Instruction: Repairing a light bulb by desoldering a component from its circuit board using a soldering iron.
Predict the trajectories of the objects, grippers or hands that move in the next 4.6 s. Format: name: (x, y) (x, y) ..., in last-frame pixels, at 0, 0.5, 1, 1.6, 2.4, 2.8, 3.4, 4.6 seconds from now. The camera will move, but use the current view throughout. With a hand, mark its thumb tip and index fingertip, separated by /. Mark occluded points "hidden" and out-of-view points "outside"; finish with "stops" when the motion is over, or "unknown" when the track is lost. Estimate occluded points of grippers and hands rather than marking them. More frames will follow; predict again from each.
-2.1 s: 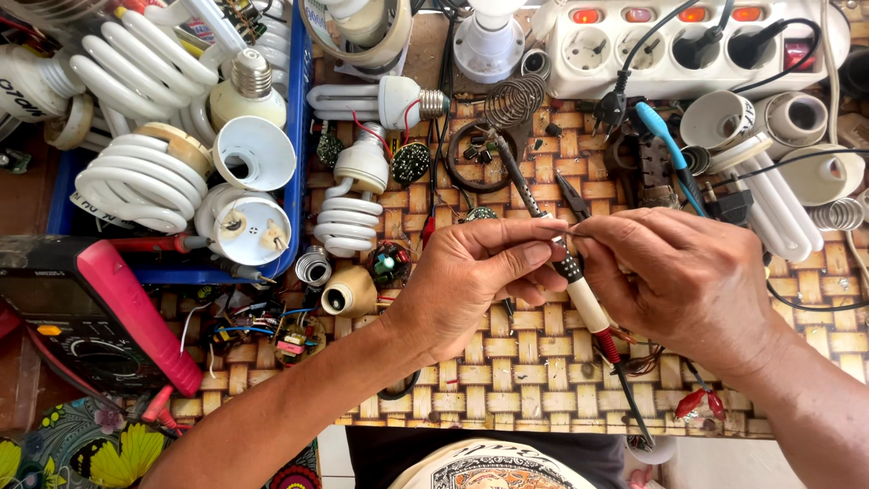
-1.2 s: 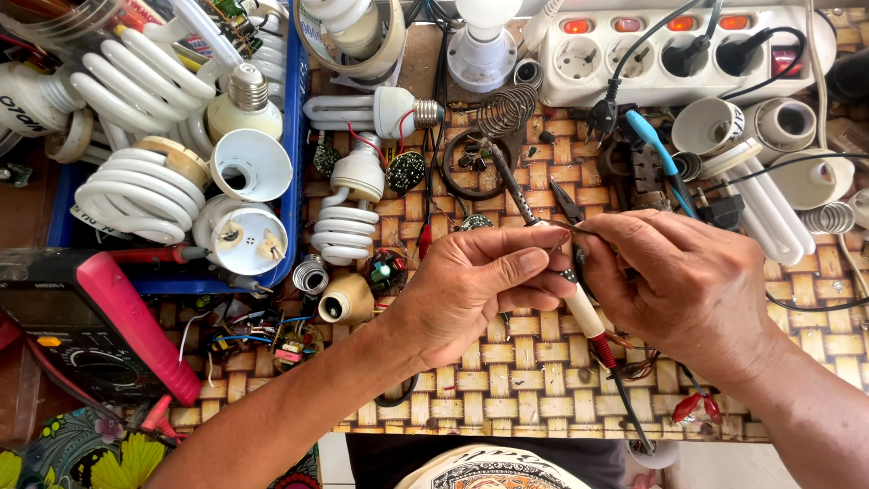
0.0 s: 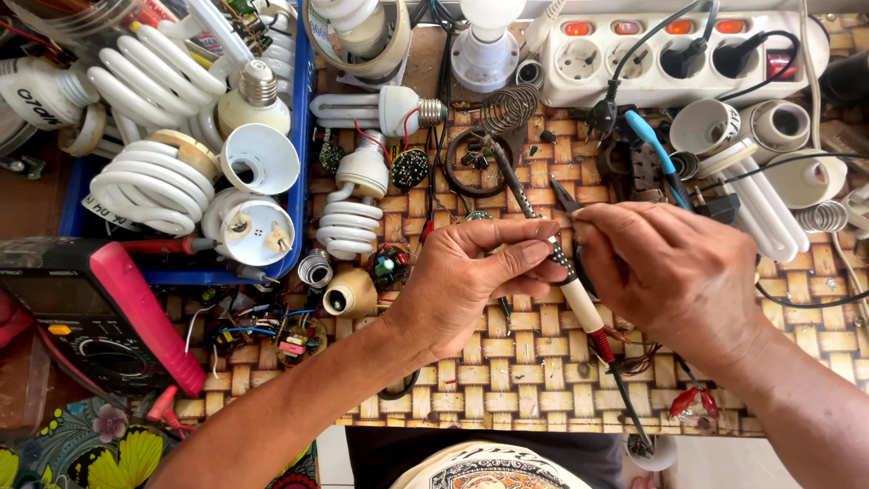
small blue electronic component with wire leads: (554, 238) (572, 239) (569, 228) (564, 239) stops
left hand: (543, 251)/(555, 228) (566, 250)/(579, 224) (560, 238)/(573, 215) (561, 241)/(575, 218) (565, 251)/(577, 225) (560, 248)/(569, 226) stops
right hand: (579, 230)/(578, 228) (616, 227)/(600, 230) (603, 223)/(599, 220) (602, 227)/(592, 230) (603, 232)/(596, 235) (602, 230)/(595, 233) (589, 234)/(583, 230) (608, 215)/(606, 218)

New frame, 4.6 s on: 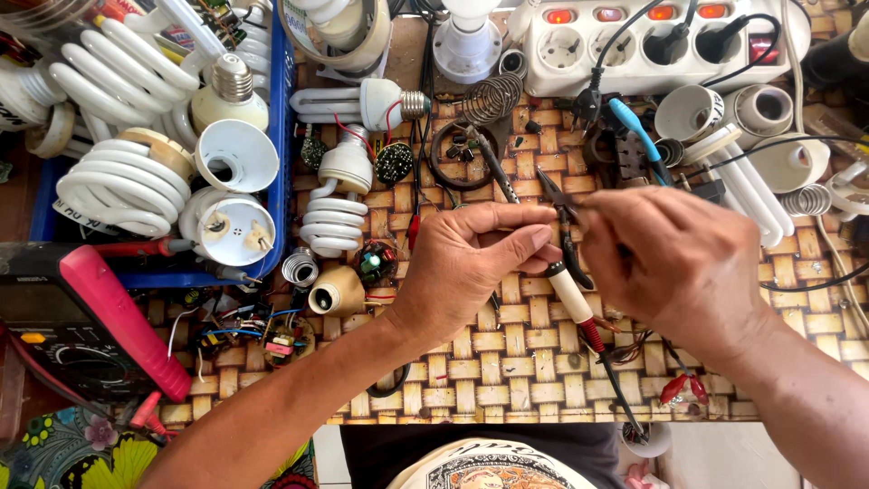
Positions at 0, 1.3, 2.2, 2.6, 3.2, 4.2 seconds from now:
right hand: (594, 203)/(592, 206) (593, 197)/(594, 201) (577, 235)/(575, 233) (587, 225)/(585, 221) (580, 228)/(578, 222) (580, 219)/(577, 213)

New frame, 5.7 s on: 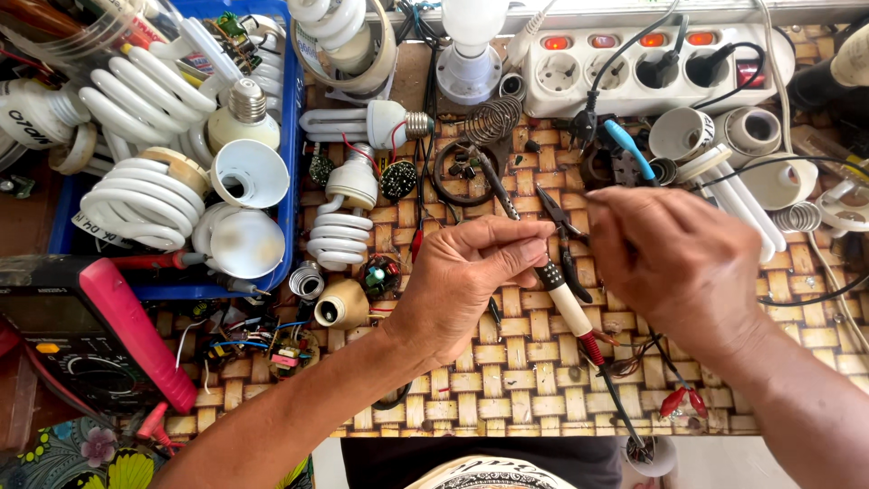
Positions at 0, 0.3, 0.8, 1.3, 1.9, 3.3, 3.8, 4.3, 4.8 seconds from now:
small blue electronic component with wire leads: (549, 240) (546, 239) (529, 231) (527, 228) (517, 217) (517, 204) (516, 207) (523, 216) (533, 248)
lime green utility knife: hidden hidden (670, 199) (645, 202) stops
black-handled needle-nose pliers: (566, 228) (566, 228) (566, 228) (566, 228) (563, 225) (562, 217) (552, 221) (558, 225) (630, 183)
left hand: (541, 251)/(547, 230) (537, 244)/(545, 224) (527, 232)/(533, 212) (523, 231)/(531, 217) (514, 222)/(522, 206) (506, 212)/(522, 207) (509, 214)/(520, 211) (513, 224)/(522, 218) (527, 251)/(538, 253)
right hand: (599, 218)/(584, 224) (586, 220)/(579, 224) (648, 162)/(649, 144) (601, 191)/(618, 141) (584, 228)/(610, 259) (568, 218)/(604, 236) (564, 219)/(591, 230) (572, 222)/(600, 235) (623, 224)/(618, 260)

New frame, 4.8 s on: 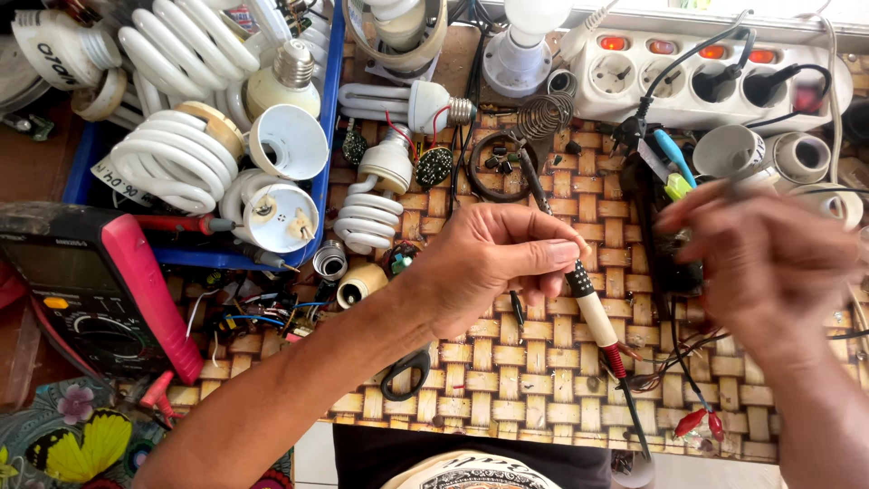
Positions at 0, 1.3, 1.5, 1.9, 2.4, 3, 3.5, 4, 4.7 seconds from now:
small blue electronic component with wire leads: (581, 250) (579, 229) (569, 220) (560, 201) (561, 201) (548, 193) (553, 195) (560, 204) (552, 197)
black-handled needle-nose pliers: (740, 193) (637, 252) (712, 213) (623, 237) (623, 237) (655, 211) (605, 229) (626, 227) (625, 233)
left hand: (575, 253)/(584, 257) (572, 239)/(581, 243) (562, 229)/(578, 222) (551, 212)/(557, 193) (553, 215)/(558, 193) (546, 204)/(550, 182) (551, 203)/(543, 193) (554, 213)/(557, 201) (544, 205)/(557, 200)
right hand: (675, 237)/(661, 273) (623, 250)/(646, 269) (688, 195)/(669, 239) (606, 235)/(620, 260) (607, 233)/(609, 252) (638, 212)/(664, 261) (589, 238)/(628, 263) (602, 233)/(638, 262) (604, 236)/(616, 248)

